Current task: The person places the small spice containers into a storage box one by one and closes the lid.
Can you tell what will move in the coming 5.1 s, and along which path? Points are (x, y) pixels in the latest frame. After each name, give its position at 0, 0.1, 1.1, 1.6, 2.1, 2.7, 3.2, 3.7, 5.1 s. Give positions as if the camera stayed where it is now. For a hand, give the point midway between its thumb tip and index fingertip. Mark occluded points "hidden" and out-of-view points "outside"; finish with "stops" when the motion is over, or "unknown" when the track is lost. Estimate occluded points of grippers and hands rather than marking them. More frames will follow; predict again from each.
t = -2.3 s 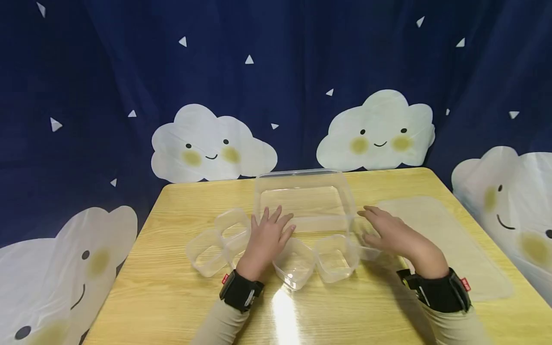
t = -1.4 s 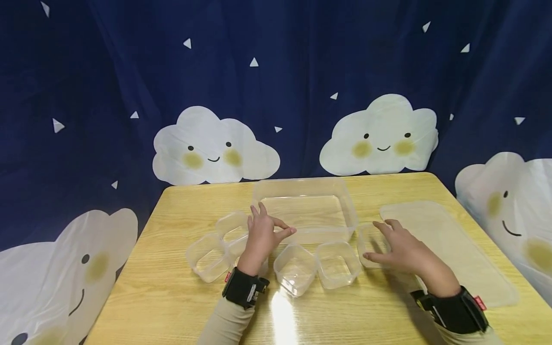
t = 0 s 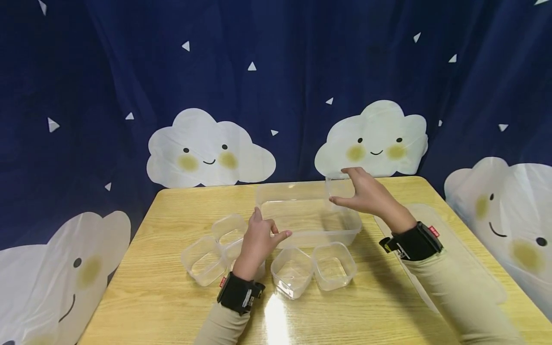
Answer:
small clear spice container: (342, 192) (336, 195) (329, 210) (330, 207) (330, 205) stops
small clear spice container: (333, 265) (333, 265) (333, 265) (333, 265) (333, 265) (333, 265) (333, 265) (332, 267) (348, 266)
right hand: (339, 185) (335, 187) (327, 201) (327, 201) (332, 204) (335, 201) (337, 200) (326, 256) (346, 261)

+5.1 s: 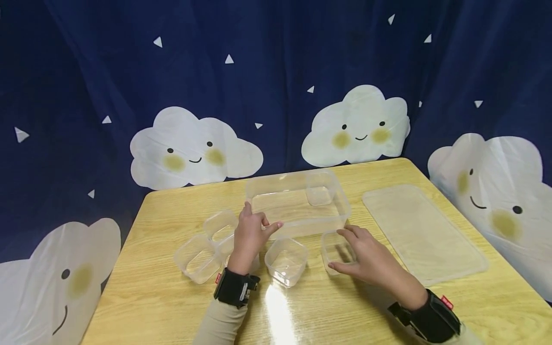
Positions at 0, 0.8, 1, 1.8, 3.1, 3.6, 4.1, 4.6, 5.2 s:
small clear spice container: (338, 252) (348, 233) (349, 223) (326, 201) (326, 218) (325, 217) (324, 216) stops
right hand: (335, 247) (346, 229) (347, 218) (327, 191) (328, 212) (328, 221) (333, 222) (339, 220) (341, 212)

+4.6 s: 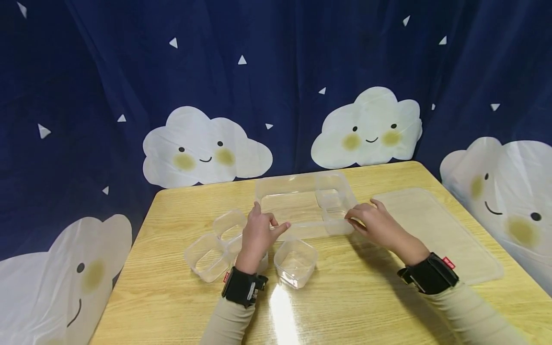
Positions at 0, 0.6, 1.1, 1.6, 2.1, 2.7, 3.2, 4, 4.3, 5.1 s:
small clear spice container: (296, 263) (296, 263) (293, 261) (309, 260) (310, 258) (313, 256) (318, 219) (308, 198) (307, 200) (307, 215)
right hand: (349, 222) (352, 215) (293, 253) (306, 257) (306, 253) (311, 249) (316, 216) (305, 193) (304, 195) (304, 206)

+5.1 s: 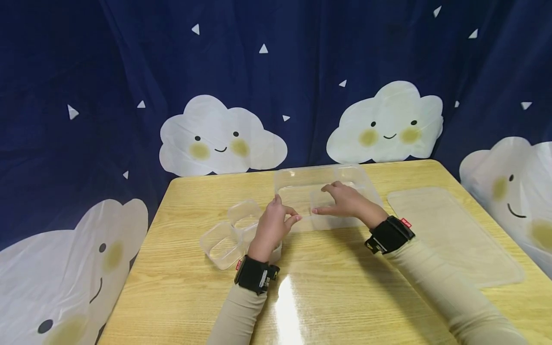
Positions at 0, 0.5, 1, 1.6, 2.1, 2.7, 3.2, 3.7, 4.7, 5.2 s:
small clear spice container: (262, 244) (262, 244) (262, 244) (262, 244) (262, 244) (262, 244) (261, 248) (267, 253) (266, 246) (271, 220)
left hand: (302, 217) (302, 217) (302, 218) (300, 219) (295, 222) (295, 219) (276, 233) (284, 244) (281, 241) (286, 215)
right hand: (320, 201) (322, 200) (337, 188) (374, 186) (369, 188) stops

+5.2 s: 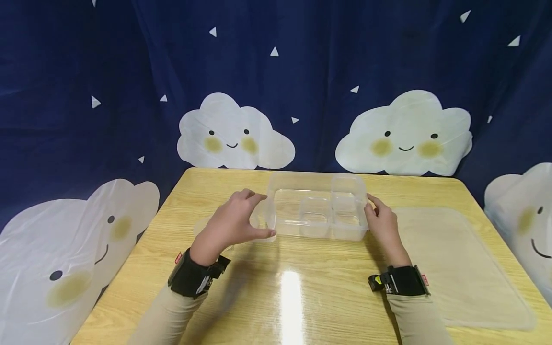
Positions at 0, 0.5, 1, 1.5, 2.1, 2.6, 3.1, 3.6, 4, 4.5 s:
small clear spice container: (258, 218) (274, 193) (282, 197) (282, 210) (282, 215) stops
left hand: (273, 215) (286, 188) (293, 191) (293, 202) (294, 206) (296, 208) (321, 231) (324, 232) (295, 224) (289, 228)

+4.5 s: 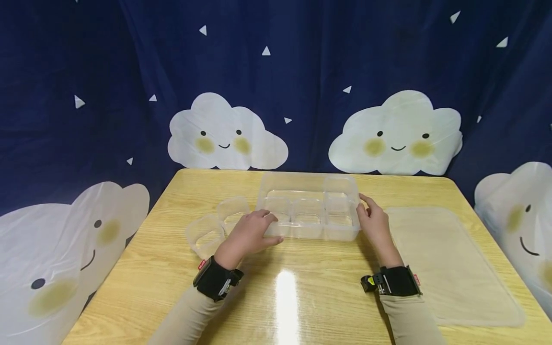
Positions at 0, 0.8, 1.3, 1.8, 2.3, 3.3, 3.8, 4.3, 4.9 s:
small clear spice container: (234, 215) (234, 215) (236, 217) (235, 216) (235, 215) (235, 213) (235, 211) (235, 190) (268, 171)
left hand: (283, 230) (266, 215) (244, 210) (246, 208) (245, 208) (245, 206) (245, 204) (246, 184) (279, 166)

